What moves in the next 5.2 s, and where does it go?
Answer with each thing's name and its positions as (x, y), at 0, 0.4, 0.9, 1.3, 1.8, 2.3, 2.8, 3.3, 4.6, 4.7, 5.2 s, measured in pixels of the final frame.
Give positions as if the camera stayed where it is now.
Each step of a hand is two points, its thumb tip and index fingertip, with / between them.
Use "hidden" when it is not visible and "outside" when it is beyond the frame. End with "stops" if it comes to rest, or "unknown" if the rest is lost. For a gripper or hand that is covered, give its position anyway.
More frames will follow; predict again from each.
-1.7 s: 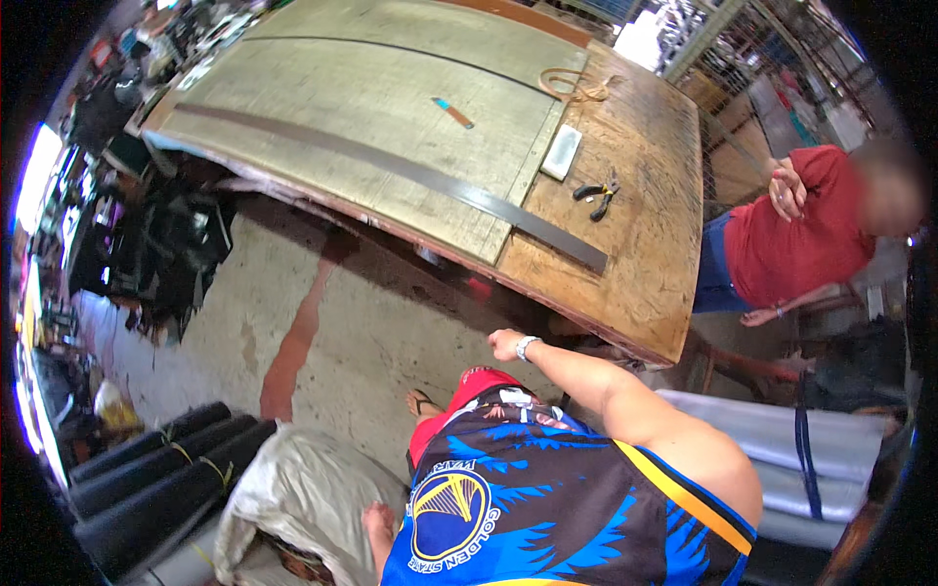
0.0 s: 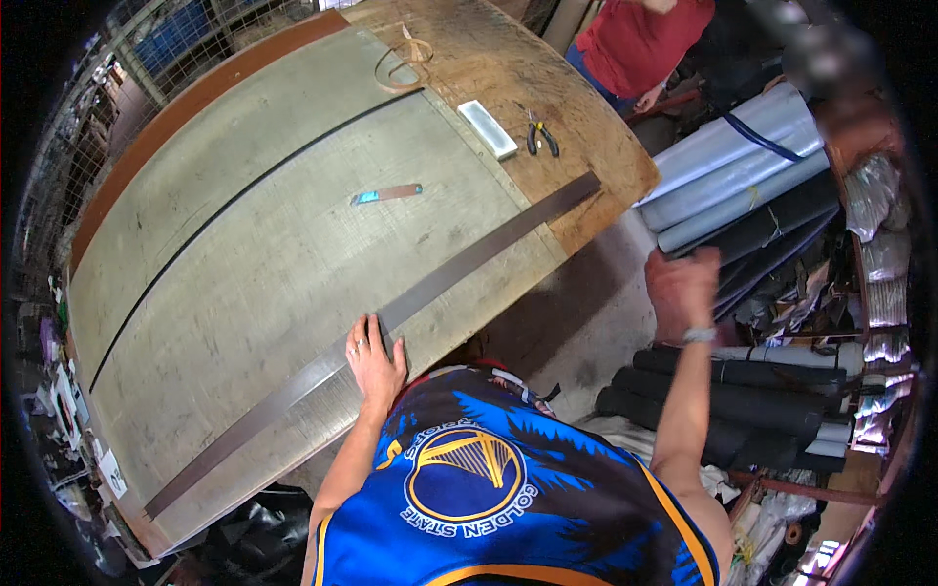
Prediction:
looped tan leather strap: (403, 62) (403, 62) (403, 62) (403, 62) (426, 57) hidden hidden hidden hidden hidden hidden
left hand: (400, 340)/(376, 316) (408, 330)/(377, 307) (395, 311)/(372, 300) (300, 270)/(278, 258) (307, 282)/(284, 271) (314, 269)/(295, 260) (325, 256)/(302, 249) (399, 532)/(400, 538) (133, 523)/(131, 500) (122, 532)/(122, 509) (105, 507)/(113, 488)
right hand: (678, 282)/(671, 282) (610, 310)/(608, 305) (513, 342)/(513, 332) (508, 336)/(512, 321) (418, 90)/(424, 79) (473, 73)/(466, 71) (451, 168)/(445, 150) (398, 304)/(407, 265) (295, 461)/(309, 435) (299, 463)/(315, 438) (312, 396)/(323, 366)

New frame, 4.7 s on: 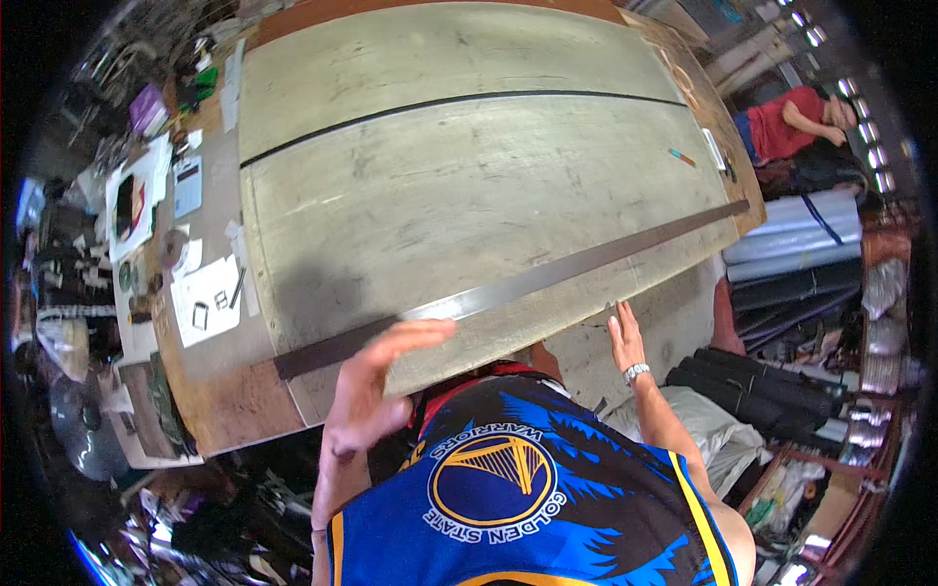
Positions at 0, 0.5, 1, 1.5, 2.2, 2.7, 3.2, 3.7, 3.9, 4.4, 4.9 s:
left hand: (413, 405)/(436, 345) (647, 271)/(631, 251) (529, 333)/(500, 312) (459, 438)/(450, 439) (481, 495)/(487, 492) (346, 476)/(350, 473) (251, 385)/(251, 382) (248, 327)/(246, 325) (252, 321)/(251, 321) (214, 392)/(211, 390) (268, 395)/(267, 394)
right hand: (610, 320)/(619, 302) (639, 263)/(643, 245) (627, 220)/(634, 199) (587, 184)/(592, 162) (225, 440)/(198, 428) (223, 429)/(188, 413) (234, 409)/(191, 368) (213, 366)/(170, 321) (215, 361)/(174, 314) (236, 398)/(199, 348) (227, 423)/(187, 390)

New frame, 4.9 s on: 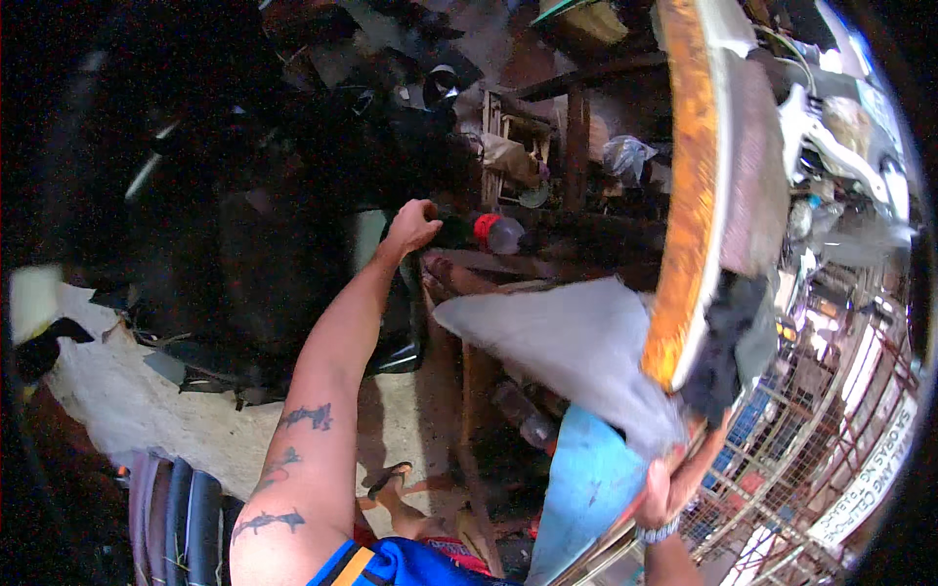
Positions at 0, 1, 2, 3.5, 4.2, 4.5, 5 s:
black leather piece with cutouts: hidden hidden outside (585, 569) (584, 568) (579, 565) (585, 580)
left hand: (434, 220)/(431, 210) (360, 355)/(364, 343) outside (570, 580)/(587, 573) (583, 555)/(602, 547) (587, 560)/(606, 552) outside
right hand: (651, 468)/(721, 418) (650, 444)/(720, 395) outside (565, 583)/(578, 578) (567, 584)/(578, 579) outside outside

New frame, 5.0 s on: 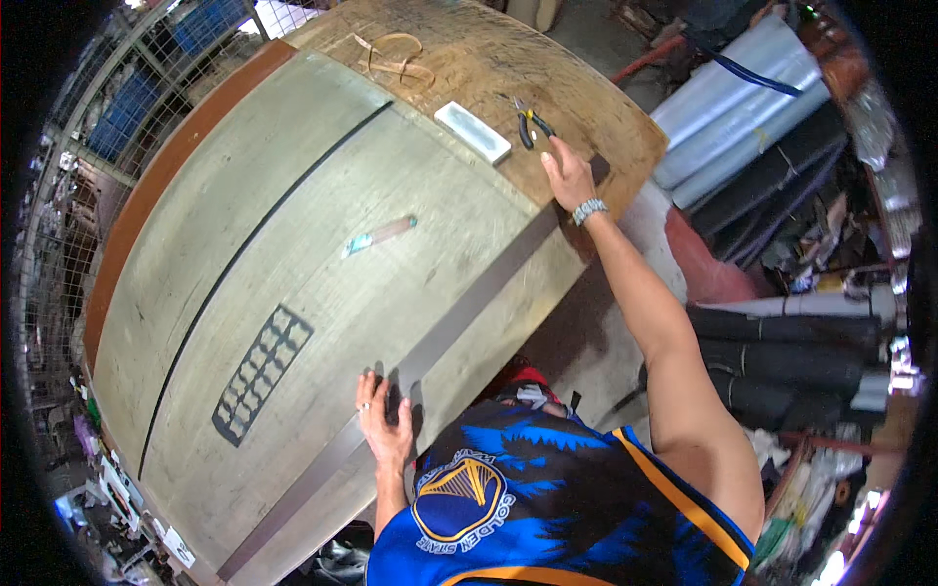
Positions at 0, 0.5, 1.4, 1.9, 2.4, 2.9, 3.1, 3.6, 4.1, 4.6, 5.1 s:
black and yellow pliers: (529, 122) (525, 120) (522, 114) (546, 130) (542, 139) (542, 139) (542, 139) (542, 139) (542, 139) (536, 135) (622, 207)
white rectangular sharpening stone: (472, 132) (472, 132) (466, 134) (504, 152) stops
brown and blue utility knife: (380, 234) (380, 234) (380, 234) (380, 234) (380, 234) (380, 234) (380, 234) (378, 238) (453, 204) (461, 200) (461, 203)
left hand: (402, 401)/(385, 381) (439, 319)/(427, 304) (476, 127)/(434, 142) (513, 154)/(472, 158) (533, 255)/(511, 248) (485, 274)/(499, 273) (485, 272)/(512, 270) (410, 236)/(376, 222) (473, 234)/(436, 210) (473, 227)/(444, 201) (499, 321)/(463, 293)
right hand: (540, 159)/(550, 140) (530, 139)/(533, 131) (514, 141)/(530, 120) (543, 154)/(550, 134) (563, 126)/(558, 131) (536, 198)/(535, 199) (510, 289)/(514, 284) (497, 196)/(502, 192) (508, 165)/(517, 144) (532, 156)/(546, 139) (618, 232)/(616, 227)

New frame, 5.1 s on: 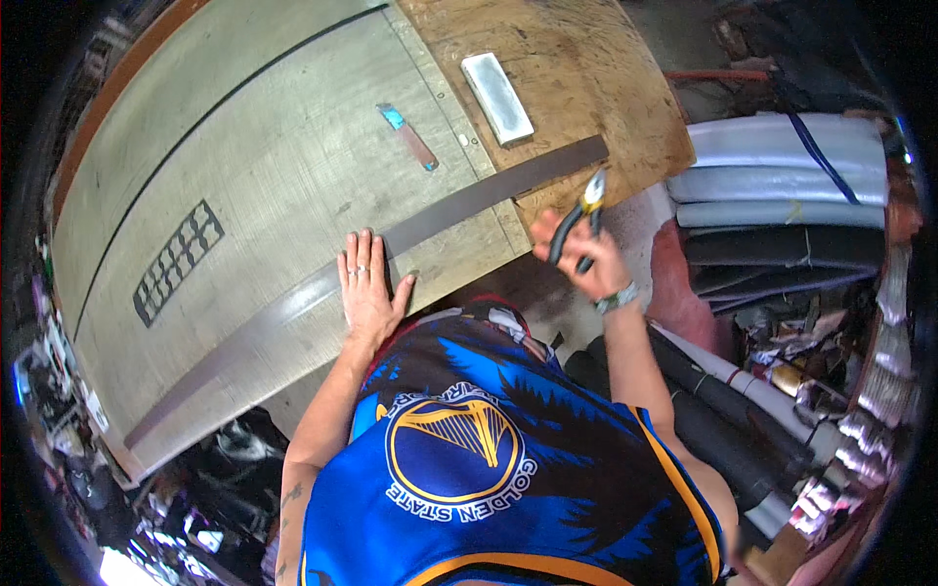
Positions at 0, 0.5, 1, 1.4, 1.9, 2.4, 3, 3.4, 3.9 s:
black and yellow pliers: (585, 215) (507, 294) (536, 247) (537, 226) (536, 210) (538, 202) (540, 215) (571, 216) (465, 326)
left hand: (408, 279)/(378, 237) (443, 310)/(445, 284) (461, 273)/(457, 266) (499, 260)/(497, 254) (525, 225)/(501, 207) (526, 201)/(504, 200) (533, 199)/(518, 193) (535, 191)/(527, 193) (359, 390)/(367, 378)
right hand: (572, 237)/(574, 231) (524, 317)/(502, 294) (557, 264)/(527, 256) (561, 232)/(537, 241) (539, 202)/(535, 224) (532, 193)/(540, 210) (547, 187)/(555, 199) (563, 187)/(560, 217) (478, 284)/(470, 302)

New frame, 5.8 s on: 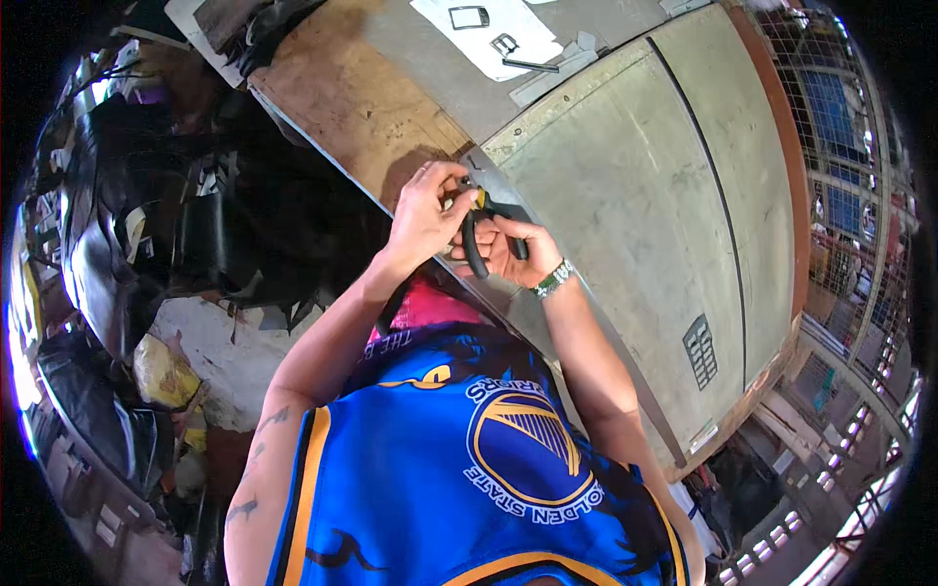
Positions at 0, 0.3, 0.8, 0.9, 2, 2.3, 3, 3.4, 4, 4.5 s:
black and yellow pliers: (484, 215) (472, 222) (468, 217) (466, 219) (486, 224) (501, 235) (472, 200) (586, 276) (605, 376) (623, 363)
left hand: (472, 192)/(461, 174) (463, 190)/(456, 190) (463, 195)/(456, 192) (461, 195)/(456, 194) (475, 197)/(467, 189) (382, 145)/(398, 153) (448, 159)/(448, 156) (527, 123)/(513, 144) (593, 296)/(585, 311) (675, 318)/(659, 308)
right hand: (501, 215)/(465, 224) (488, 217)/(459, 229) (480, 221)/(462, 232) (482, 223)/(465, 235) (510, 220)/(470, 259) (524, 257)/(493, 266) (493, 189)/(461, 232) (567, 305)/(561, 293) (592, 388)/(618, 379) (607, 377)/(631, 365)

